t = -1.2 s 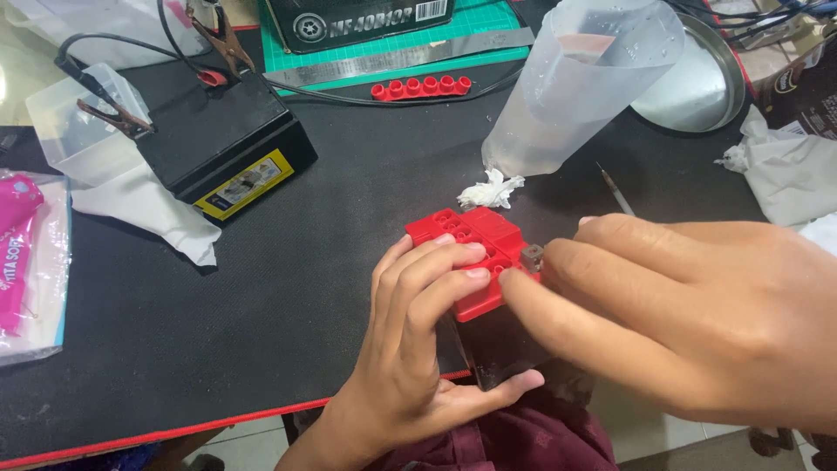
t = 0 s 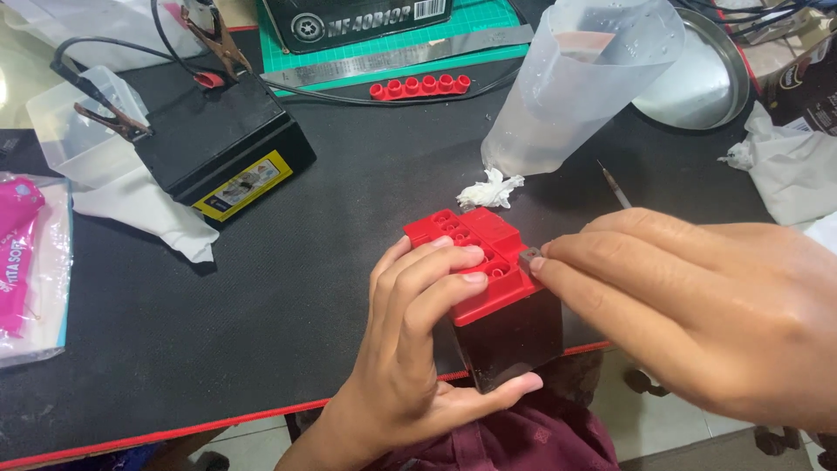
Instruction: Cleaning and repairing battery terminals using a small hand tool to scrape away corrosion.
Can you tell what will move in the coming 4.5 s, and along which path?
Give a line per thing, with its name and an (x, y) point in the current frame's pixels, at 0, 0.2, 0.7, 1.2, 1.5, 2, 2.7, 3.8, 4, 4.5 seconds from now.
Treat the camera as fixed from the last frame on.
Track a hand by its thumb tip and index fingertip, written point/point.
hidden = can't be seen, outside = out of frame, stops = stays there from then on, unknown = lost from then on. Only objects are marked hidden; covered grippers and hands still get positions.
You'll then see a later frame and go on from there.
right hand: (596, 288)/(555, 256) (599, 279)/(566, 243) (599, 278)/(569, 251) (557, 330)/(553, 270) (610, 328)/(555, 259) (595, 298)/(570, 266) (595, 286)/(560, 261) (591, 269)/(571, 271) (600, 263)/(580, 265) (604, 267)/(592, 268)

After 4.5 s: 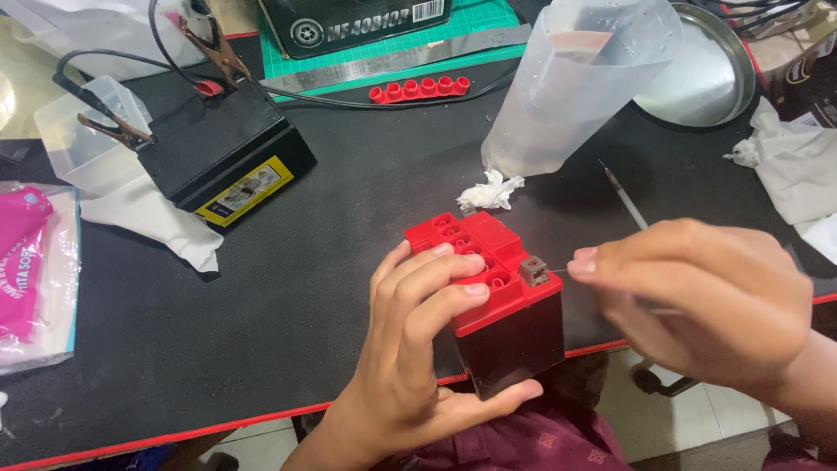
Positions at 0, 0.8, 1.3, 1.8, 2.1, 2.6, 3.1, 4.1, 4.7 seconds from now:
thin metal needle tool: (557, 271) (555, 286) (558, 287) (553, 286) (565, 288) (555, 294) (561, 291) hidden hidden
right hand: (598, 270)/(585, 271) (595, 300)/(576, 287) (593, 276)/(584, 285) (579, 282)/(570, 283) (602, 274)/(594, 282) (593, 295)/(581, 294) (604, 273)/(591, 288) (559, 301)/(536, 284) (575, 295)/(548, 271)

